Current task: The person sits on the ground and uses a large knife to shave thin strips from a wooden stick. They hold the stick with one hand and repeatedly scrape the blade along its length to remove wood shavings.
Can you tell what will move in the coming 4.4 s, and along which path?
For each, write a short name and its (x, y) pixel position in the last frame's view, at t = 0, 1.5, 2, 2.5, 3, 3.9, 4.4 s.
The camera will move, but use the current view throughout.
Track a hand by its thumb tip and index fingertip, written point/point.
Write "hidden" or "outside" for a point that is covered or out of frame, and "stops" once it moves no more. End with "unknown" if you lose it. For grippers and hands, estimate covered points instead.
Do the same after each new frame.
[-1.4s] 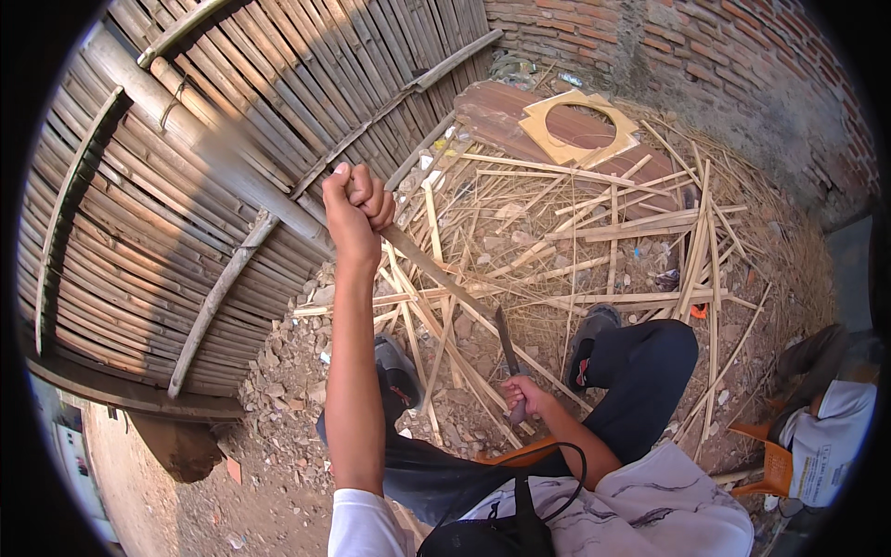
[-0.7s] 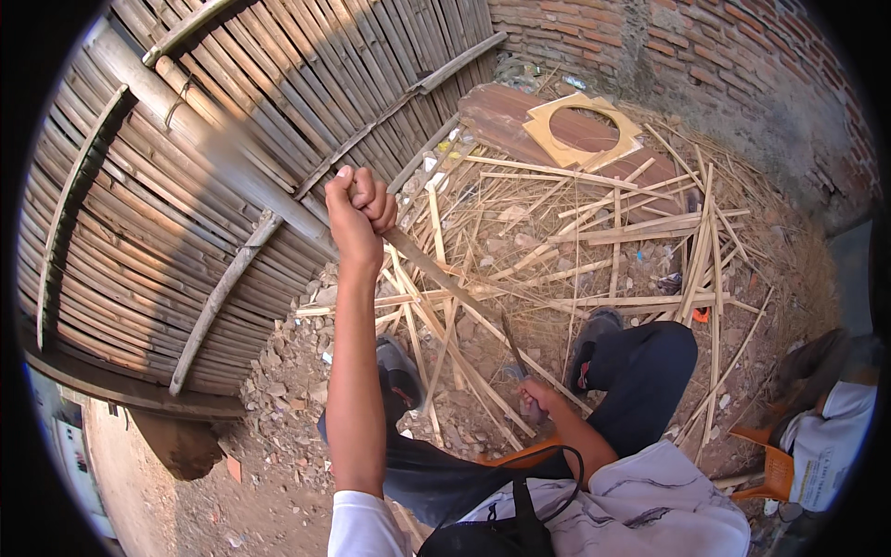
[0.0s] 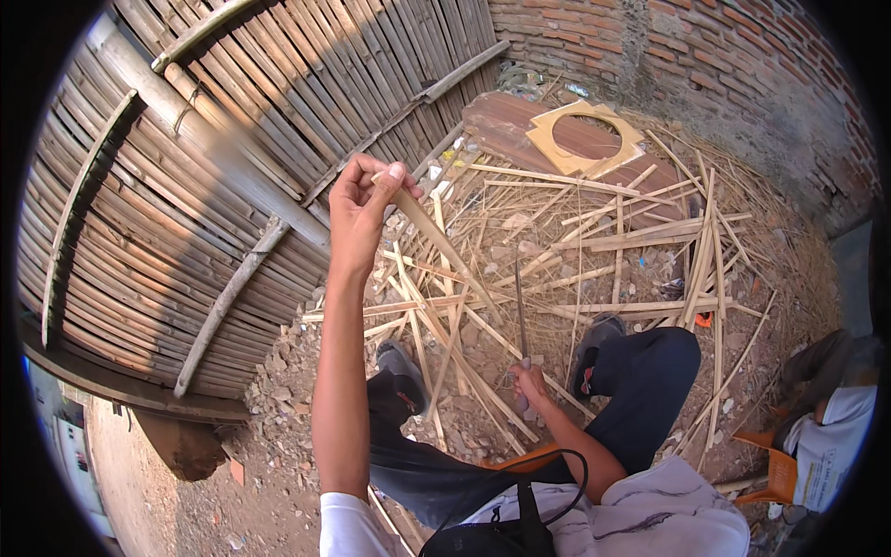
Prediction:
large knife: (523, 334) (476, 301) (478, 284) (488, 260) (468, 277) stops
long flat bamboo strip: (439, 241) (436, 253) (440, 262) (440, 264) (439, 254) (437, 254) (437, 261)
left hand: (387, 160)/(393, 171) (354, 156)/(387, 185) (361, 152)/(390, 177) (354, 160)/(383, 181) (365, 160)/(390, 187) (375, 160)/(398, 191) (367, 166)/(388, 197)
right hand: (511, 367)/(515, 375) (469, 340)/(480, 349) (466, 339)/(478, 349) (469, 333)/(479, 337) (465, 337)/(472, 340) (465, 326)/(472, 331) (469, 324)/(475, 330)

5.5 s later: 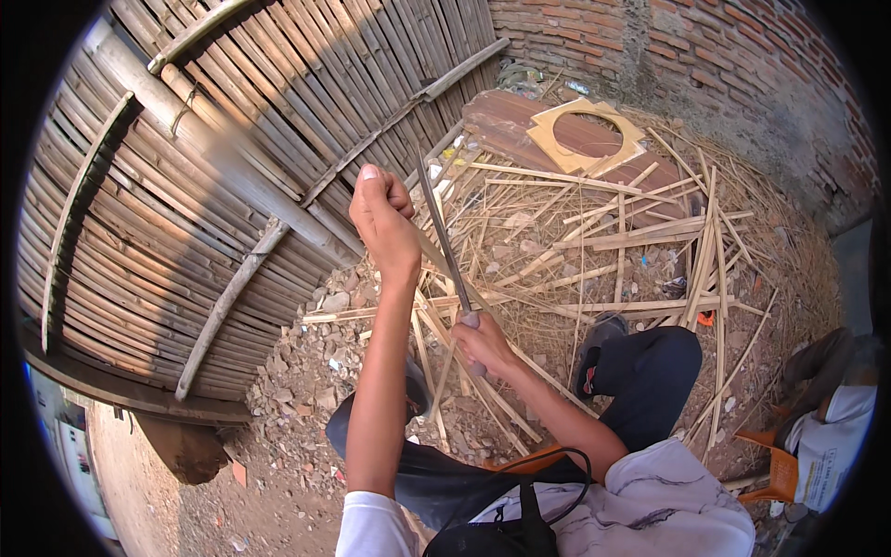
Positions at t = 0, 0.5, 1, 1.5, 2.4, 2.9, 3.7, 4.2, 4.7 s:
large knife: (450, 258) (438, 256) (461, 270) (478, 268) (490, 278) (471, 271) (479, 303) (496, 324) (511, 338)
long flat bamboo strip: (437, 258) (430, 265) (432, 255) (441, 265) (445, 265) (449, 260) (463, 277) (450, 275) (442, 295)
left hand: (366, 167)/(385, 201) (351, 172)/(371, 204) (363, 166)/(380, 199) (364, 167)/(384, 199) (378, 164)/(390, 200) (399, 166)/(405, 207) (389, 174)/(407, 210) (372, 176)/(390, 212) (350, 233)/(362, 272)
right hand: (455, 332)/(463, 339) (452, 326)/(459, 332) (456, 333)/(467, 336) (468, 325)/(478, 327) (482, 336)/(492, 336) (470, 333)/(479, 336) (469, 355)/(478, 357) (490, 369)/(493, 371) (501, 359)/(503, 371)

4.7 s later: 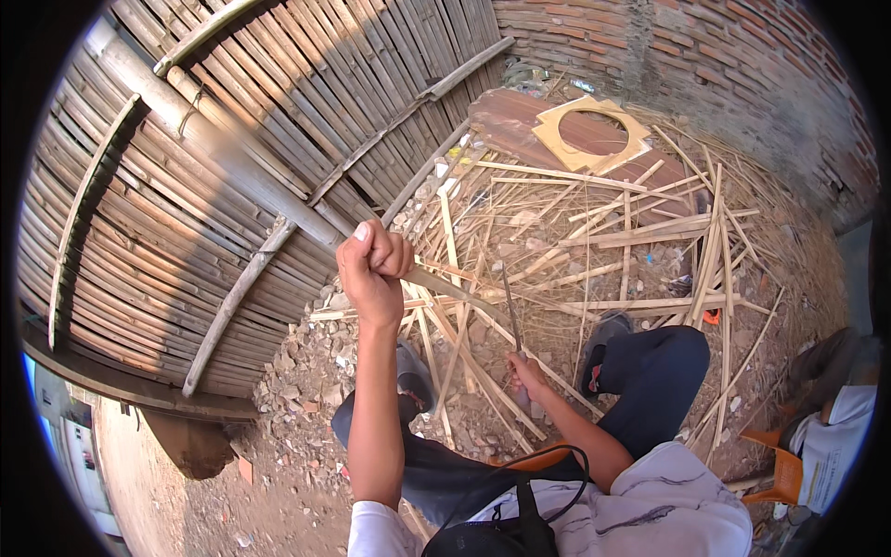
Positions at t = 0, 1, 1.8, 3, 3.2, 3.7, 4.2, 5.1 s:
large knife: (517, 334) (492, 305) (573, 281) (732, 201) (641, 186) (450, 344) (470, 260) (468, 265)
long flat bamboo strip: (445, 288) (476, 377) (568, 307) (462, 276) (470, 306) (517, 304) (510, 291) (507, 293)
left hand: (356, 228)/(367, 266) (359, 321)/(393, 354) (521, 368)/(526, 349) (426, 342)/(417, 342) (445, 364)/(449, 375) (488, 382)/(503, 395) (479, 389)/(490, 410) (472, 394)/(482, 412)
right hand: (507, 355)/(509, 368) (503, 374)/(500, 373) (547, 323)/(549, 333) (686, 245)/(680, 261) (638, 278)/(629, 299) (520, 371)/(545, 344) (527, 313)/(548, 297) (525, 318)/(544, 308)

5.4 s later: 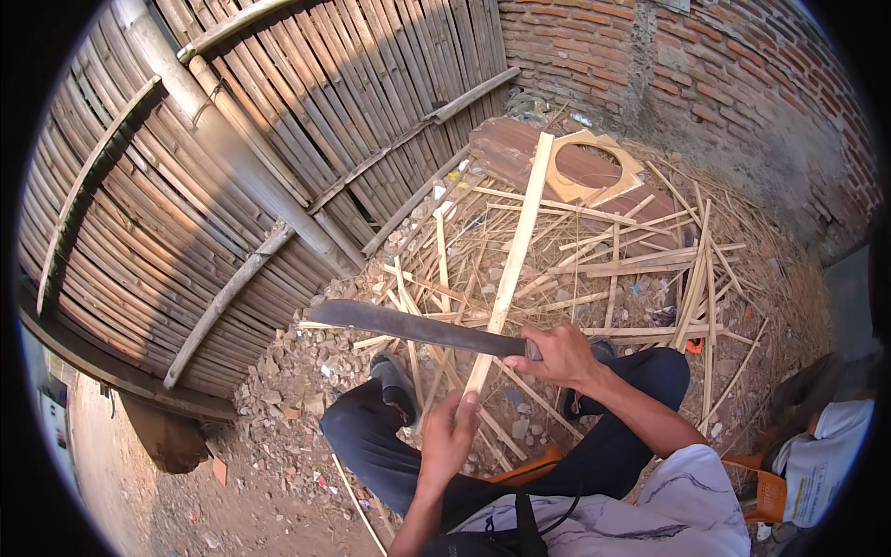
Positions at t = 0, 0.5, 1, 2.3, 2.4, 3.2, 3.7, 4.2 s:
large knife: (432, 331) (429, 335) (430, 329) (428, 325) (423, 340) (434, 318) (435, 313) (466, 271)
long flat bamboo strip: (501, 304) (503, 307) (501, 307) (500, 305) (499, 304) (506, 310) (503, 307) (480, 333)
left hand: (471, 396)/(474, 413) (477, 392)/(477, 396) (474, 394)/(474, 398) (466, 406)/(466, 410) (466, 407)/(467, 411) (458, 433)/(459, 443) (452, 440)/(454, 448) (432, 464)/(436, 472)
right hand: (508, 358)/(531, 342) (496, 372)/(522, 350) (496, 367)/(523, 349) (500, 363)/(520, 346) (499, 360)/(521, 342) (507, 353)/(533, 332) (511, 343)/(535, 322) (531, 306)/(556, 289)

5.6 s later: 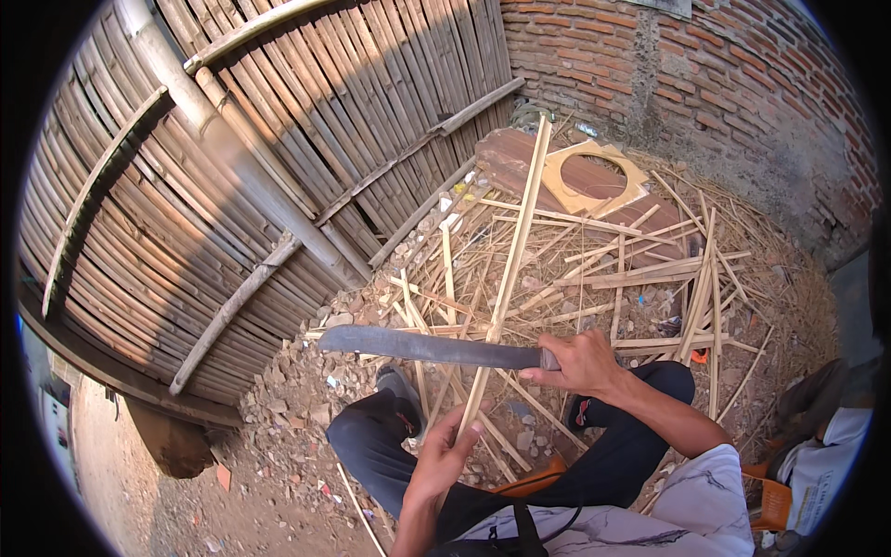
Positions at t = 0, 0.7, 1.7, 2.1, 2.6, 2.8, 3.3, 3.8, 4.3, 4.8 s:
large knife: (445, 350) (421, 369) (439, 316) (441, 314) (431, 351) (451, 315) (474, 297) (436, 359) (457, 311) (478, 308)
long flat bamboo strip: (503, 304) (510, 308) (513, 312) (512, 313) (518, 313) (519, 316) (514, 329) (520, 332) (504, 337) (497, 349)
left hand: (478, 424)/(484, 409) (471, 424)/(471, 426) (464, 434)/(461, 437) (469, 436)/(466, 437) (474, 432)/(471, 435) (469, 441)/(468, 445) (464, 450)/(464, 452) (470, 449)/(469, 449) (456, 462)/(456, 464) (449, 468)/(448, 471)
right hand: (523, 375)/(550, 352) (504, 385)/(532, 357) (515, 355)/(546, 331) (514, 359)/(543, 339) (514, 373)/(543, 348) (527, 350)/(557, 327) (533, 348)/(562, 330) (513, 390)/(535, 378) (526, 355)/(562, 335) (540, 338)/(571, 322)

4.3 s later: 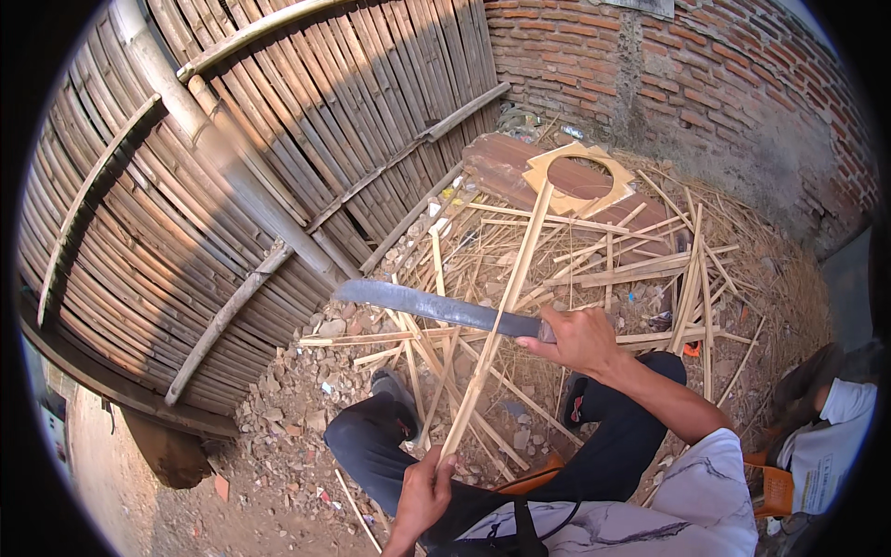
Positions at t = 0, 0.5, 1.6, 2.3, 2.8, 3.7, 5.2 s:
large knife: (450, 309) (471, 306) (540, 238) (494, 278) (490, 283) (445, 365) (503, 237)
long flat bamboo strip: (497, 334) (491, 347) (466, 350) (507, 349) (501, 353) (517, 331) (514, 334)
left hand: (454, 459)/(454, 462) (447, 466)/(447, 469) (433, 462)/(438, 467) (449, 473)/(448, 474) (445, 478)/(446, 479) (456, 461)/(457, 460) (475, 458)/(480, 462)
right hand: (519, 350)/(553, 330) (532, 334)/(563, 318) (586, 295)/(601, 298) (551, 313)/(578, 304) (559, 311)/(586, 299) (525, 382)/(555, 360) (530, 313)/(541, 320)

